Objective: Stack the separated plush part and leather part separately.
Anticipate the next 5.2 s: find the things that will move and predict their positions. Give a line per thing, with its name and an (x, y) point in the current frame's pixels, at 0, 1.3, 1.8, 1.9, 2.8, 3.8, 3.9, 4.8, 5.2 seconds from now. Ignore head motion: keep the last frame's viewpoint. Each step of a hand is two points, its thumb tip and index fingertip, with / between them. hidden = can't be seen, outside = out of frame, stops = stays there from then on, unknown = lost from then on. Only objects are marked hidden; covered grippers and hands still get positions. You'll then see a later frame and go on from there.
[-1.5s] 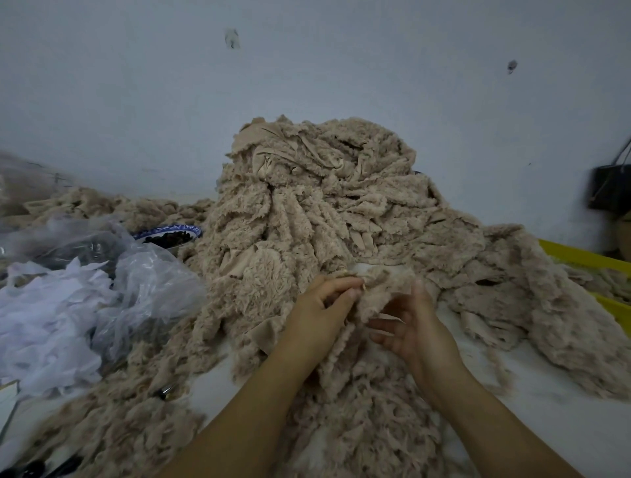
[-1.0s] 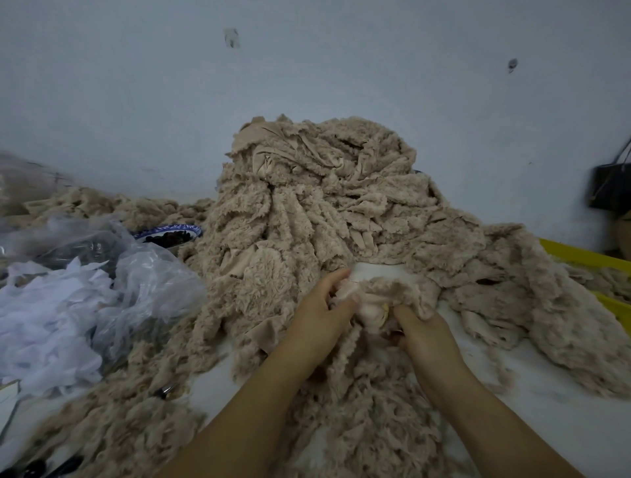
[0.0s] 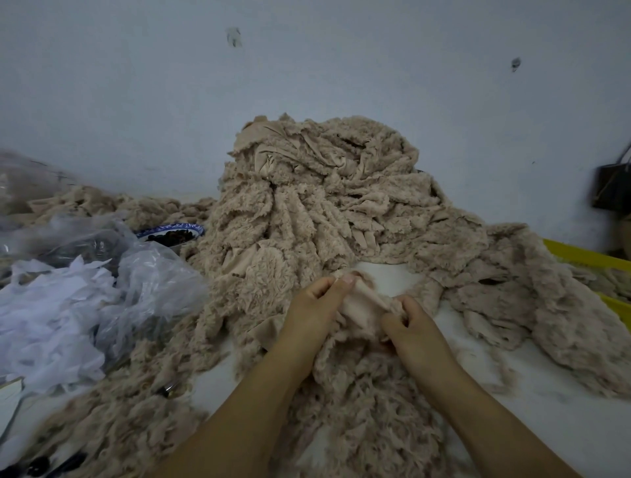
beige plush piece: (363, 310) (361, 300) (374, 308) (375, 301) (362, 296) (361, 299) (364, 300) (532, 256) (532, 256)
left hand: (351, 273)/(350, 302) (308, 266)/(312, 265) (364, 285)/(364, 294) (365, 285)/(366, 291) (357, 279)/(361, 292) (350, 278)/(361, 288) (353, 284)/(363, 296) (329, 286)/(329, 302) (298, 296)/(294, 296)
right hand: (380, 314)/(380, 320) (399, 289)/(373, 293) (397, 277)/(358, 285) (370, 292)/(355, 290) (361, 297)/(352, 312) (371, 300)/(362, 321) (380, 295)/(366, 314) (373, 311)/(367, 325) (367, 318)/(360, 334)

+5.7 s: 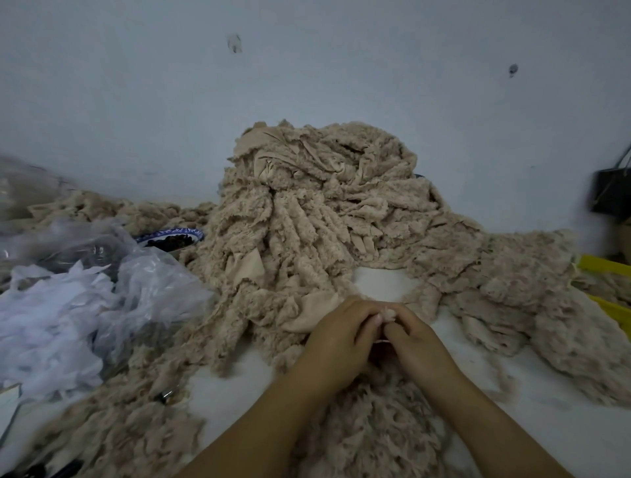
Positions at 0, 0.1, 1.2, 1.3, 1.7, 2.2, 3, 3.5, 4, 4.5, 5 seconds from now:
beige plush piece with smooth backing: (330, 307) (328, 305) (379, 310) (384, 313) (386, 303) (362, 305) (366, 314) (356, 308) (344, 290) (359, 313) (364, 319)
left hand: (378, 309)/(388, 307) (369, 304)/(377, 305) (292, 291)/(296, 275) (295, 295)/(303, 273) (389, 318)/(382, 290) (332, 278)/(354, 294) (344, 284)/(362, 294) (329, 277)/(348, 292) (298, 267)/(328, 266) (324, 264)/(338, 273) (358, 287)/(362, 314)
right hand: (379, 313)/(362, 308) (370, 318)/(359, 315) (417, 298)/(403, 292) (418, 294)/(398, 287) (398, 297)/(384, 290) (391, 294)/(373, 303) (386, 293)/(377, 322) (375, 300)/(374, 323) (368, 324)/(372, 326) (388, 297)/(384, 313) (382, 296)/(374, 298)

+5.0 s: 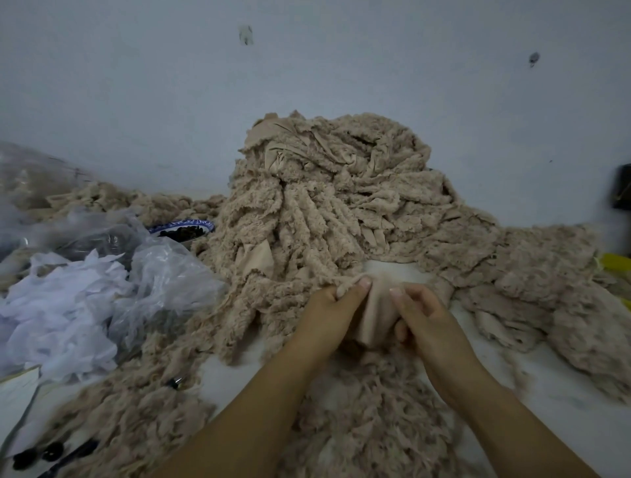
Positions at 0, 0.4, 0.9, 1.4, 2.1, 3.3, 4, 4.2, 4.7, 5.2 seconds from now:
beige plush piece with smooth backing: (375, 310) (373, 300) (462, 248) (519, 273) stops
beige plush piece: hidden hidden hidden (348, 298) (356, 277) (344, 265) (345, 248) (362, 280) (350, 308) (415, 327)
left hand: (369, 278)/(373, 306) (354, 267)/(363, 281) (338, 268)/(348, 291) (339, 308)/(341, 304) (386, 301)/(393, 310) (273, 266)/(282, 274) (259, 271)/(259, 264) (340, 267)/(346, 261) (331, 280)/(325, 292) (411, 309)/(406, 326)
right hand: (394, 288)/(386, 290) (394, 290)/(389, 298) (451, 267)/(437, 262) (392, 309)/(383, 320) (387, 309)/(375, 288) (418, 303)/(409, 310) (427, 291)/(418, 295) (385, 307)/(378, 316) (371, 324)/(361, 330) (402, 288)/(371, 298)

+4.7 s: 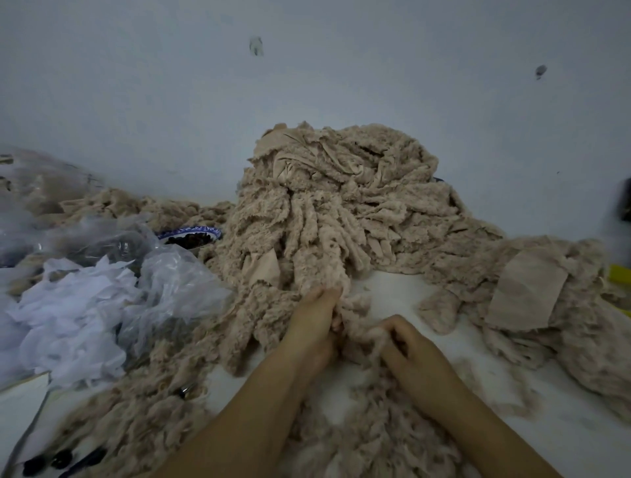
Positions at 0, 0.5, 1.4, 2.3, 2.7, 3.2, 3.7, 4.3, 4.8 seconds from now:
beige plush piece: (357, 320) (422, 342) (388, 318) (421, 341) (410, 331) (396, 319) (368, 342) (390, 325) (382, 325)
left hand: (338, 292)/(332, 304) (418, 323)/(413, 340) (344, 272)/(346, 289) (369, 300)/(389, 306) unknown
right hand: (377, 337)/(367, 344) (409, 301)/(378, 311) (438, 302)/(428, 294) (379, 341)/(370, 340) unknown

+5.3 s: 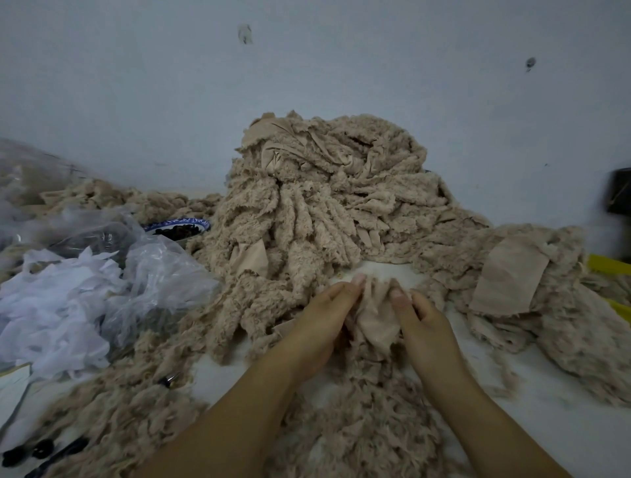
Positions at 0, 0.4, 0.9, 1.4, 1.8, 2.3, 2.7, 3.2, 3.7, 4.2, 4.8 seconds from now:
beige plush piece: (377, 315) (377, 310) (372, 298) (379, 315) (382, 284) hidden hidden hidden hidden hidden hidden
beige plush piece: hidden hidden hidden hidden hidden hidden hidden hidden (369, 315) (339, 304) (330, 296)
stack of beige plush pieces: (550, 304) (550, 304) (550, 304) (550, 304) (550, 304) (566, 310) outside hidden hidden hidden hidden
left hand: (362, 278)/(375, 292) (362, 286)/(369, 281) (337, 266)/(366, 275) (360, 268)/(364, 263) (372, 272)/(375, 283) (495, 249)/(487, 268) (502, 259)/(507, 257) (314, 280)/(287, 261) (374, 313)/(371, 306) (296, 292)/(300, 296) (311, 277)/(315, 281)
right hand: (393, 286)/(380, 305) (400, 286)/(385, 313) (376, 293)/(362, 306) (404, 297)/(403, 309) (434, 264)/(430, 261) (443, 284)/(452, 275) (501, 282)/(492, 271) (421, 295)/(404, 299) (349, 285)/(340, 300) (394, 275)/(394, 280) (359, 293)/(366, 278)

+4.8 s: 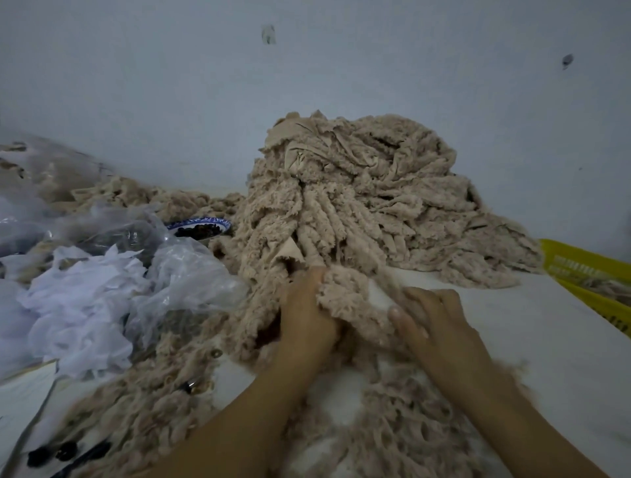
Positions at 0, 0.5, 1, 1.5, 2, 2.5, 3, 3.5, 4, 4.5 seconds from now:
beige plush piece: (357, 306) (379, 311) (444, 304) (412, 318) (389, 328) (387, 318) (389, 315) (394, 320) (389, 319) (339, 310)
left hand: (337, 285)/(341, 288) (335, 311)/(345, 290) (357, 302)/(348, 259) (389, 289)/(411, 321) (374, 293)/(386, 294) (382, 296)/(394, 305) (362, 276)/(376, 289) (371, 278)/(378, 286) (371, 282)/(382, 300) (324, 270)/(351, 278)
right hand: (390, 305)/(395, 288) (418, 318)/(408, 328) (457, 320)/(446, 313) (417, 323)/(411, 325) (408, 295)/(384, 334) (391, 299)/(391, 308) (426, 293)/(404, 306) (446, 293)/(427, 317) (453, 292)/(433, 317) (403, 305)/(435, 341)

